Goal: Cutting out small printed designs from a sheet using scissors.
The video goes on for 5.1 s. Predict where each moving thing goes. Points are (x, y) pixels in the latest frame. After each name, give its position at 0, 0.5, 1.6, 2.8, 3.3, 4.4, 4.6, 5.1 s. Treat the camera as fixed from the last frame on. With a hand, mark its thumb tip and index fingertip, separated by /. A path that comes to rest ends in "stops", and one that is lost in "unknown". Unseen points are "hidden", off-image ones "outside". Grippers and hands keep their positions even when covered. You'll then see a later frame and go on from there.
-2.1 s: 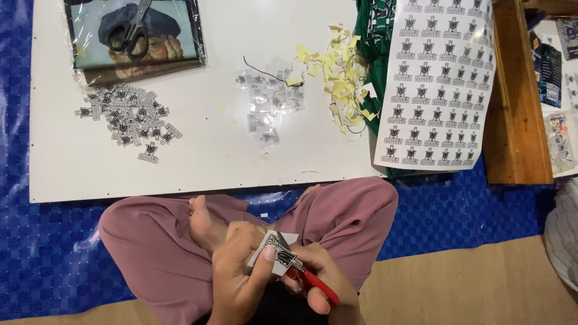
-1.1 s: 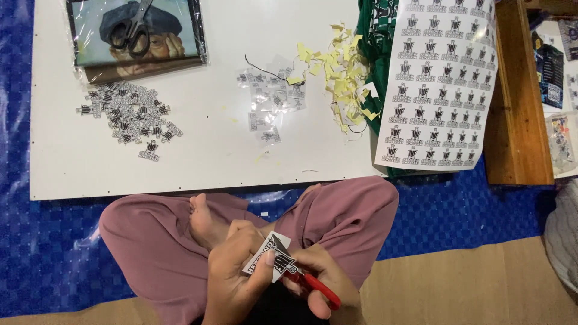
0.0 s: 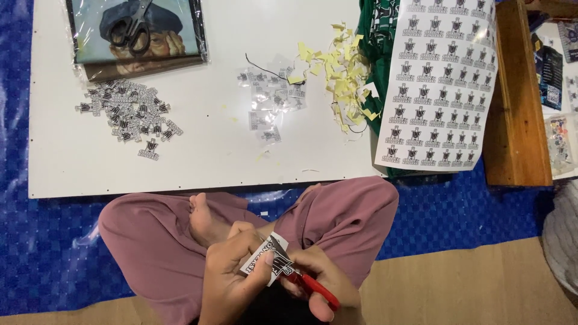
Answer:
red-handled scissors: (303, 279) (305, 282) (304, 281) (301, 281) (297, 274) (291, 238) (291, 240) (294, 250)
small printed logo sticker: (268, 258) (285, 259) (289, 257) (286, 257) (285, 252) (273, 200) (273, 201) (272, 207)
left hand: (271, 260)/(268, 268) (280, 261)/(284, 265) (283, 258)/(285, 280) (279, 260)/(284, 278) (278, 255)/(283, 270) (271, 209)/(263, 222) (273, 211)/(263, 225) (271, 218)/(258, 230)
right hand: (337, 310)/(285, 285) (324, 301)/(279, 272) (328, 305)/(290, 286) (282, 271)/(285, 286) (312, 300)/(280, 276) (305, 265)/(268, 232) (309, 271)/(268, 237) (307, 281)/(271, 246)

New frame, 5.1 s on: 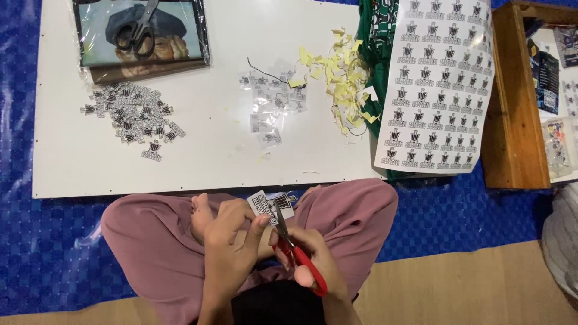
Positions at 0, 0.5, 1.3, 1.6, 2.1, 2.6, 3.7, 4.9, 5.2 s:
red-handled scissors: (293, 248) (293, 256) (293, 258) (292, 259) (292, 260) stops
small printed logo sticker: (271, 207) (273, 216) (273, 220) (272, 220) (272, 222) (272, 223) (271, 225) (278, 233) (277, 233)
left hand: (271, 217)/(258, 229) (270, 224)/(260, 234) (270, 229)/(260, 239) (269, 230)/(259, 241) (270, 231)/(260, 242) (271, 233)/(259, 244) (270, 234)/(259, 249) (278, 240)/(269, 254) (276, 240)/(269, 253)
right hand: (306, 278)/(271, 245) (279, 267)/(269, 253) (279, 259)/(271, 259) (281, 261)/(272, 258) (298, 278)/(274, 260) (307, 288)/(275, 260) (285, 259)/(268, 259) (312, 289)/(273, 266) (313, 292)/(273, 266)

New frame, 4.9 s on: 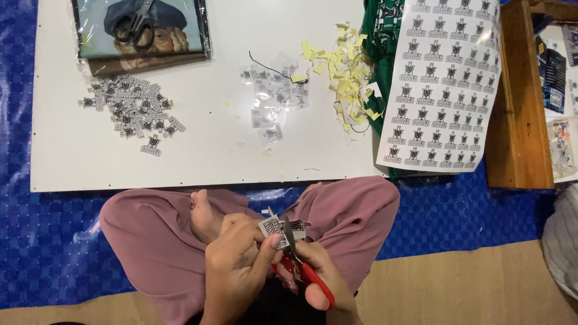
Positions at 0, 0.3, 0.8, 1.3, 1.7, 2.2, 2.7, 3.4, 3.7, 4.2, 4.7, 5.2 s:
red-handled scissors: (299, 263) (298, 263) (299, 262) (303, 259) (305, 259) (336, 210) (338, 193) (305, 246) (309, 246) stops
small printed logo sticker: (282, 231) (281, 231) (280, 231) (278, 235) (277, 236) (285, 217) (302, 186) (293, 197) (299, 202) (300, 203) (300, 204) (301, 209)
left hand: (282, 239)/(273, 252) (280, 239)/(273, 251) (280, 239)/(276, 250) (283, 242)/(283, 246) (280, 233)/(278, 233) (278, 222)/(275, 216) (293, 207)/(287, 204) (284, 217)/(280, 216) (288, 221)/(283, 219) (289, 225)/(284, 223) (290, 227)/(286, 226) (289, 228)/(287, 231)
right hand: (316, 288)/(276, 264) (318, 292)/(275, 264) (320, 292)/(275, 259) (328, 300)/(278, 256) (330, 296)/(277, 243) (304, 232)/(316, 196) (311, 192)/(328, 177) (312, 288)/(279, 236) (318, 284)/(287, 236) (317, 281)/(285, 241) (296, 258)/(287, 243) (304, 256)/(286, 245)

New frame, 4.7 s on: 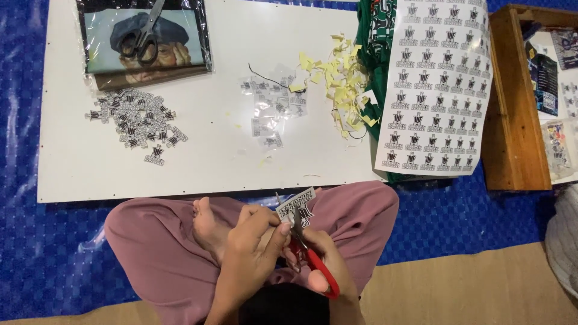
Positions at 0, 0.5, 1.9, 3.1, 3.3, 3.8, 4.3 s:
red-handled scissors: (307, 250) (305, 252) (304, 255) (300, 259) (300, 258) (301, 260) (302, 263)
small printed logo sticker: (296, 208) (297, 212) (294, 215) (292, 221) (292, 222) (292, 222) (295, 228)
left hand: (287, 230)/(283, 229) (286, 231)/(284, 234) (287, 233)/(283, 234) (282, 240)/(277, 245) (281, 240)/(278, 246) (281, 242)/(276, 248) (280, 245)/(275, 251)
right hand: (294, 260)/(286, 247) (301, 258)/(284, 249) (291, 245)/(273, 241) (302, 271)/(279, 256) (297, 267)/(280, 259) (288, 263)/(280, 259) (292, 254)/(279, 259)

